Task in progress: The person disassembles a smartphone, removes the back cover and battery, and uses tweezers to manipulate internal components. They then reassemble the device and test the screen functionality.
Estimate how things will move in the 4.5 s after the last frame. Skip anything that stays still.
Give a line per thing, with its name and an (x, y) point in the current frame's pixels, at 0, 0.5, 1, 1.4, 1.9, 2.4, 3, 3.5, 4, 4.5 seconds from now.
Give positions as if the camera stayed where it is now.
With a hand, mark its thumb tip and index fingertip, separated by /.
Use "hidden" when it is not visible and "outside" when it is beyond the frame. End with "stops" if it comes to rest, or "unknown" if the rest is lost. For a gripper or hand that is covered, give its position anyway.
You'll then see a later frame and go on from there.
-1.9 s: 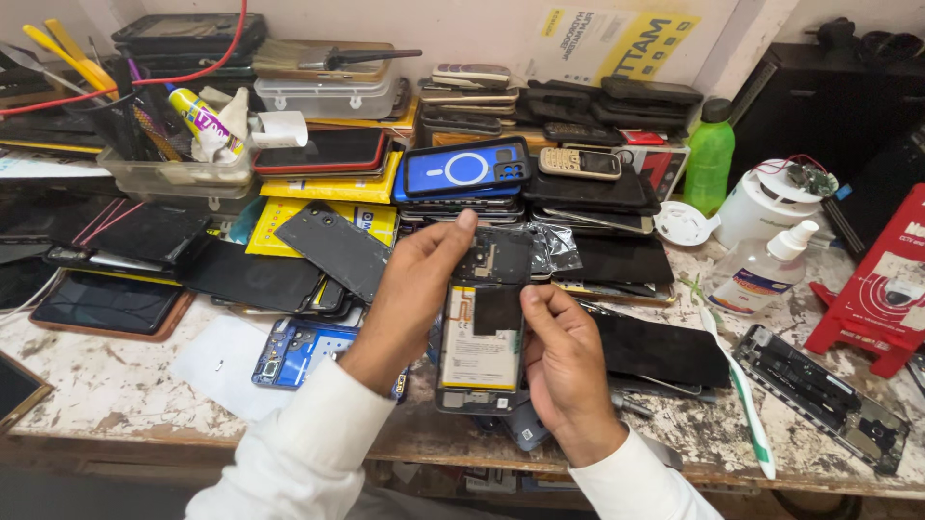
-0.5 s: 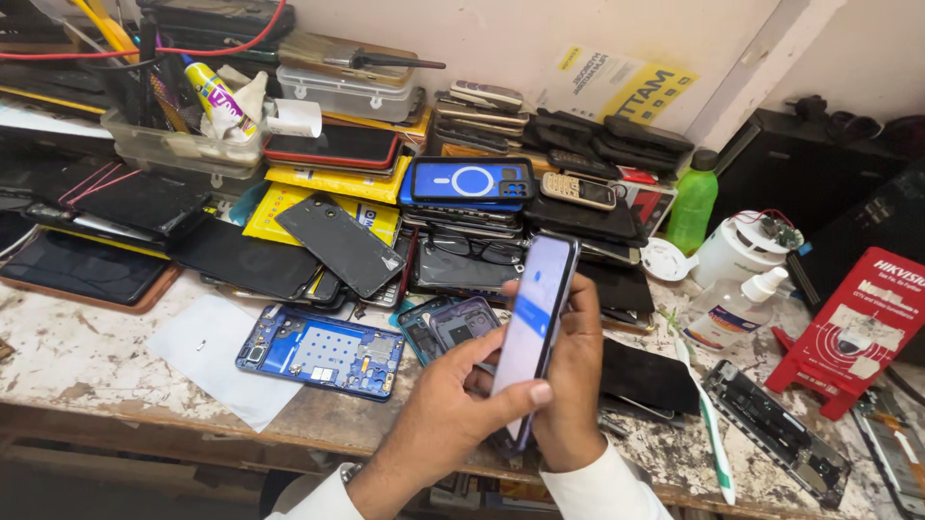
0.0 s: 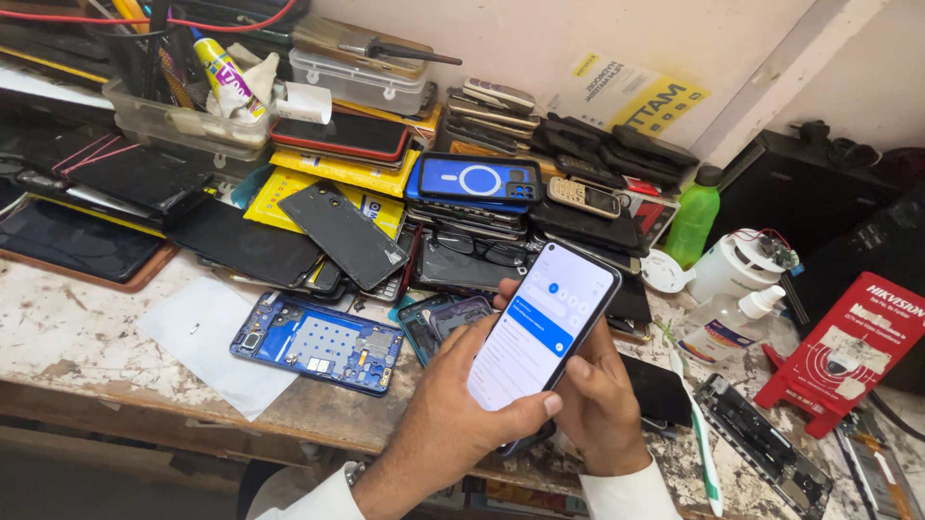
smartphone with exposed battery: (541, 341) (539, 348) (495, 332) (487, 333) (485, 323) (484, 322) (497, 336) (497, 342) (498, 341) (488, 333)
left hand: (551, 405)/(519, 321) (533, 380)/(523, 337) (430, 310)/(507, 310) (416, 310)/(499, 313) (409, 310)/(497, 309) (406, 313)/(493, 305) (415, 329)/(495, 316) (415, 331)/(497, 315) (412, 329)/(504, 316) (406, 322)/(504, 318)
right hand: (569, 360)/(546, 274) (580, 367)/(537, 286) (549, 416)/(540, 366) (537, 412)/(535, 337) (510, 477)/(509, 411) (488, 471)/(499, 407) (472, 441)/(492, 361) (503, 376)/(523, 303) (510, 432)/(513, 365) (510, 484)/(505, 419)

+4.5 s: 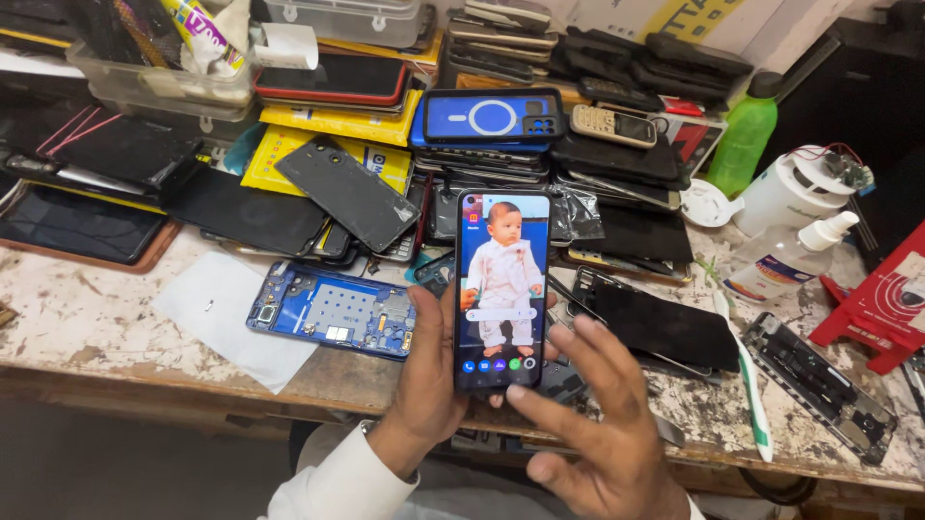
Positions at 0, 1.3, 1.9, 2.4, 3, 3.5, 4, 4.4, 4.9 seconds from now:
smartphone with exposed battery: (502, 292) (497, 318) (499, 383) (485, 372) (513, 345) (499, 343) (507, 347) (499, 349) (492, 356)
left hand: (408, 286)/(519, 272) (533, 343)/(507, 263) (465, 407)/(570, 347) (440, 384)/(556, 346) (472, 333)/(512, 329) (484, 336)/(502, 317) (506, 370)/(507, 325) (505, 352)/(504, 330) (500, 346)/(499, 337)
right hand: (532, 455)/(524, 385) (513, 424)/(526, 369) (552, 264)/(517, 265) (553, 267)/(523, 275) (575, 272)/(556, 282) (551, 325)/(539, 337) (555, 355)/(540, 332) (549, 381)/(536, 343) (536, 388)/(531, 352)

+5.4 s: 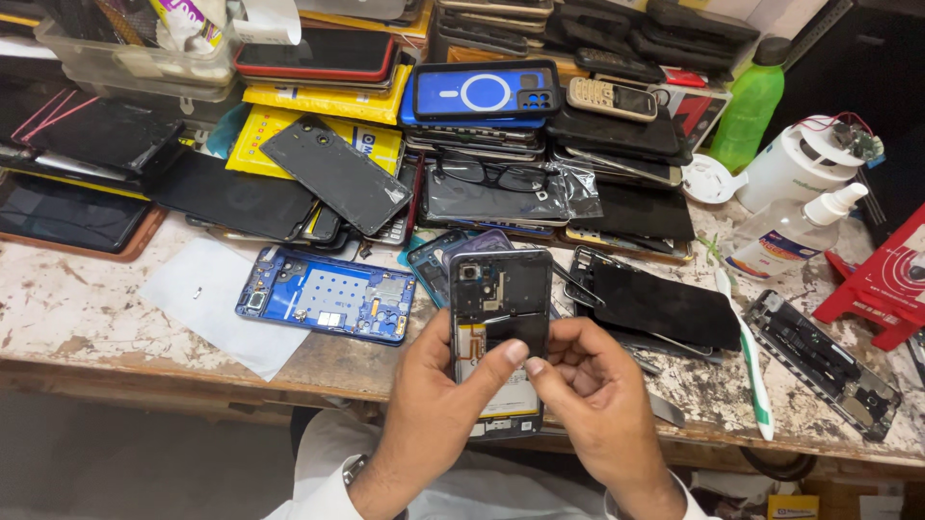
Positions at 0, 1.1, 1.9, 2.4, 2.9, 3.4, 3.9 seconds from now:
smartphone with exposed battery: (499, 344) (500, 352) (505, 350) (470, 344) (429, 351) (427, 339) (406, 321)
straight metal tweezers: (679, 347) (679, 347) (679, 347) (679, 347) (679, 347) (679, 347) (700, 342)
left hand: (513, 349)/(507, 323) (508, 358)/(501, 315) (452, 316)/(496, 326) (408, 309)/(453, 306) (354, 323)/(491, 336) (361, 312)/(465, 304) (348, 302)/(446, 298)
right hand: (531, 365)/(531, 340) (550, 350)/(534, 335) (552, 368)/(547, 333) (520, 424)/(506, 415) (498, 439)/(483, 417) (613, 405)/(612, 380) (723, 358)/(725, 342)

